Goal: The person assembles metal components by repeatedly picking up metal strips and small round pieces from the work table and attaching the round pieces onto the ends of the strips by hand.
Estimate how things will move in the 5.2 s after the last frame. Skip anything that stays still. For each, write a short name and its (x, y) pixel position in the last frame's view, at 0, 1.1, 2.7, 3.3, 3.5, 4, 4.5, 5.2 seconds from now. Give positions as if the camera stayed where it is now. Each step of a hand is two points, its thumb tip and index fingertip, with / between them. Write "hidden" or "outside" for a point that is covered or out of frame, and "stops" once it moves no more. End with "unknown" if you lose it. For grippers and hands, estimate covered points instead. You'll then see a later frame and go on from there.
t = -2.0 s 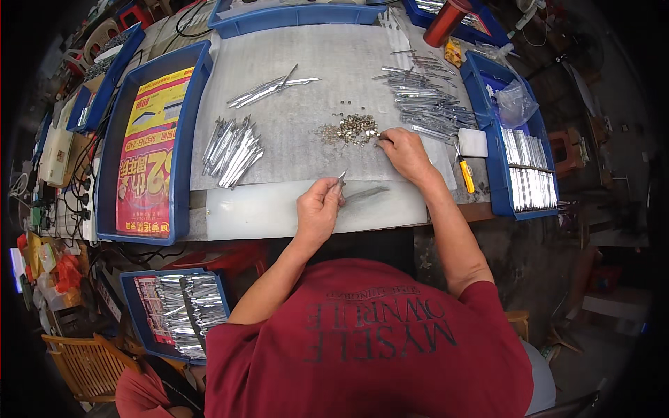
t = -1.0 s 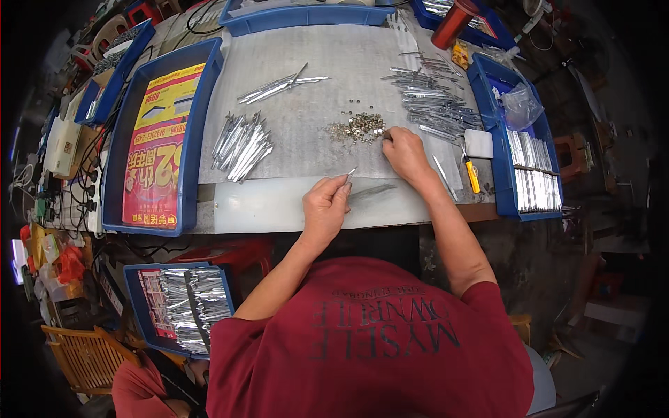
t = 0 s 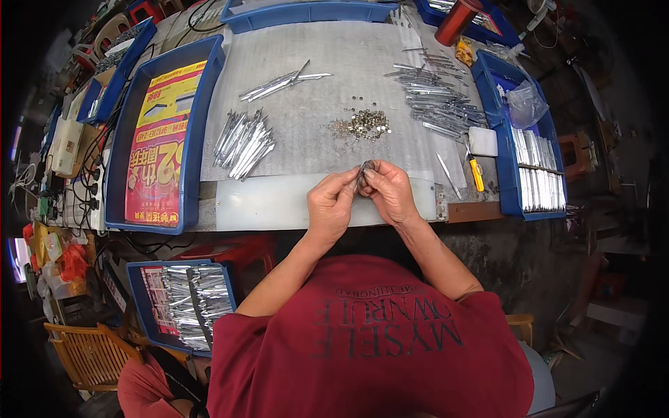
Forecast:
thin silver metal strip: (358, 176) (362, 175) (365, 176) (373, 177) (374, 178) (380, 181) (372, 177) (359, 189)
small round metal piece: (365, 167) (366, 167) (369, 168) (377, 169) (379, 169) (384, 174) (376, 174) hidden
left hand: (354, 181)/(358, 169) (359, 180)/(363, 168) (361, 181)/(365, 169) (368, 180)/(374, 168) (371, 181)/(374, 169) (375, 186)/(379, 177) (362, 188)/(370, 178) (384, 201)/(397, 188)
right hand: (369, 169)/(363, 172) (371, 162)/(364, 173) (370, 167)/(373, 170) (378, 170)/(378, 174) (380, 171)/(380, 174) (385, 174)/(387, 177) (407, 176)/(405, 178) (412, 185)/(412, 189)

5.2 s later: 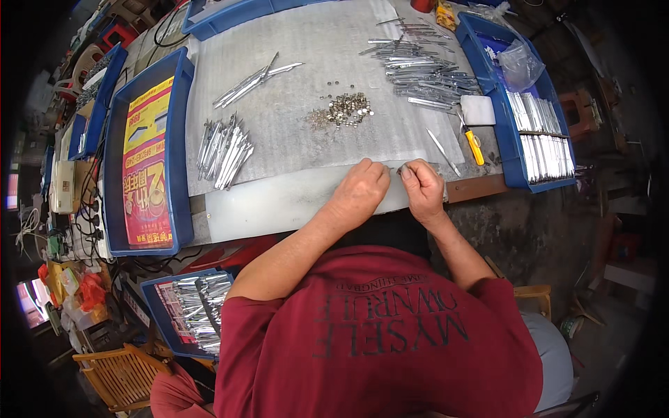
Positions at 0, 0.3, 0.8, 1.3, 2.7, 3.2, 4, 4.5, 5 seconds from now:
thin silver metal strip: (348, 179) (343, 184) (274, 159) (216, 140) hidden hidden hidden hidden hidden
thin silver metal strip: (270, 65) (270, 65) (270, 65) (270, 65) (288, 133) (366, 183) (327, 186) (323, 177) (339, 171)
left hand: (376, 187)/(389, 172) (328, 206)/(344, 188) (367, 176)/(374, 164) (213, 142)/(213, 133) (291, 132)/(286, 130) (352, 199)/(348, 193) (328, 192)/(330, 186) (323, 182)/(324, 176) (337, 177)/(334, 168)
right hand: (404, 167)/(405, 171) (406, 166)/(407, 168) (411, 168)/(411, 170) (409, 165)/(410, 168) (405, 168)/(407, 170) (392, 158)/(389, 158) (346, 139)/(349, 138) (351, 143)/(355, 139) (355, 167)/(353, 168)

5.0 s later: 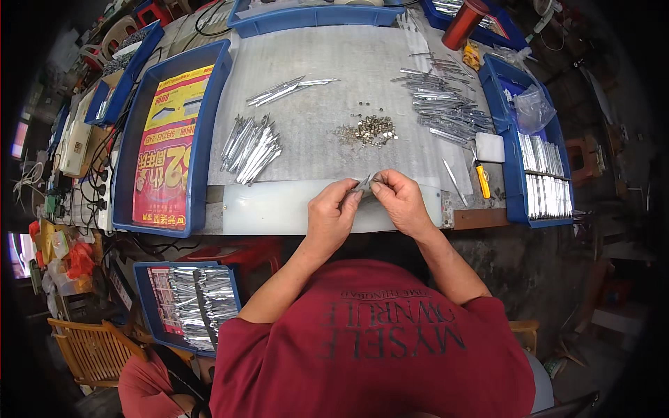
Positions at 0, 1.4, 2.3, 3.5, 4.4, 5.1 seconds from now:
left hand: (357, 191)/(354, 182) (364, 192)/(367, 189) (363, 190)/(370, 190) (355, 188)/(360, 189) (354, 187)/(360, 187) (357, 191)/(358, 183)
right hand: (375, 185)/(371, 185) (373, 185)/(375, 182) (377, 177)/(375, 182) (391, 144)/(393, 145) stops

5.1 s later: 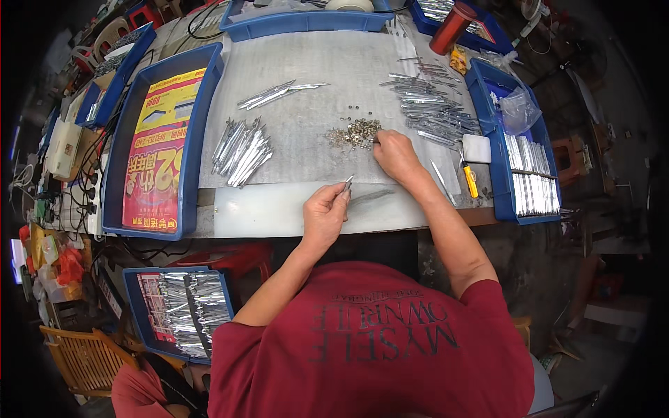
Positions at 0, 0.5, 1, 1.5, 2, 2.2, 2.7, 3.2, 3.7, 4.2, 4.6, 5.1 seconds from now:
thin silver metal strip: (346, 186) (352, 181) (357, 184) (358, 185) (360, 182) stops
small round metal piece: (375, 138) (368, 175) stops
left hand: (348, 192)/(348, 185) (347, 191)/(351, 180) (353, 191)/(357, 181) (353, 191)/(356, 182) (356, 186)/(359, 175) stops
right hand: (382, 144)/(383, 143) (370, 175)/(366, 176) (368, 178)/(364, 179) (367, 177)/(360, 183) (369, 173)/(360, 180) (370, 172)/(362, 181) (368, 179)/(358, 178) (370, 175)/(361, 183) (372, 171)/(363, 179) (376, 164)/(367, 177) stops

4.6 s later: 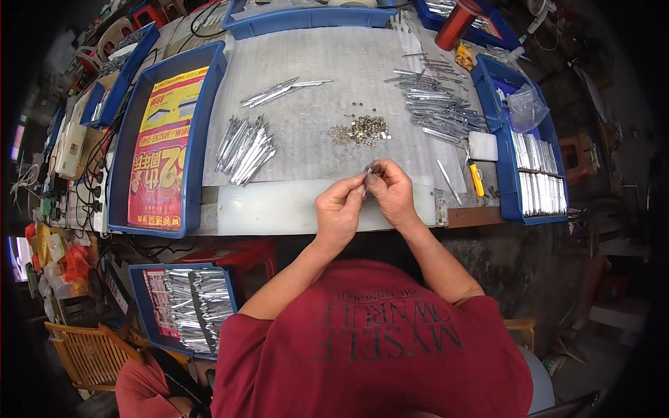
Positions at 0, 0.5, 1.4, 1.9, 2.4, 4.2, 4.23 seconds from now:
thin silver metal strip: (365, 178) (365, 175) (370, 178) (376, 181) (378, 183) (358, 199) (358, 199)
left hand: (364, 186)/(367, 174) (363, 186)/(366, 174) (365, 188)/(368, 176) (371, 187)/(376, 176) (373, 190)/(379, 179) (344, 212)/(360, 200) (342, 214)/(357, 201)
right hand: (376, 164)/(370, 168) (376, 166)/(371, 171) (374, 174)/(375, 176) (380, 176)/(381, 178) (383, 180)/(386, 180) (412, 192)/(413, 192) (412, 193)/(413, 193)

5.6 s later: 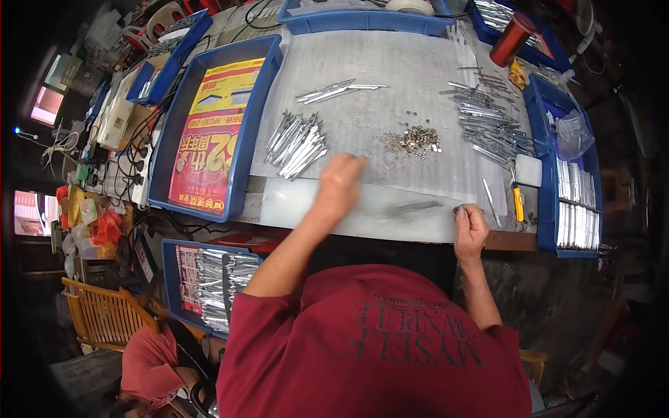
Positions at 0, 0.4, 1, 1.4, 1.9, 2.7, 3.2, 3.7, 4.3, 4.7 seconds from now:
thin silver metal strip: (361, 160) (299, 138) hidden hidden hidden hidden hidden hidden hidden hidden
thin silver metal strip: hidden hidden hidden (334, 91) (388, 171) (385, 200) (384, 199) (379, 187) (389, 182) (394, 183)
left hand: (354, 173)/(363, 160) (303, 145)/(307, 137) (318, 103)/(318, 97) (329, 98)/(327, 95) (377, 180)/(378, 176) (381, 206)/(385, 200) (379, 205)/(383, 199) (377, 196)/(379, 188) (388, 187)/(392, 184) (393, 191)/(396, 185)
right hand: (461, 208)/(460, 210) (461, 208)/(460, 210) (459, 209)/(460, 211) (458, 209)/(459, 211) (455, 207)/(455, 208) (411, 170)/(412, 165) (405, 164)/(405, 163) (409, 166)/(410, 164) (402, 184)/(401, 186) (403, 184)/(401, 184)

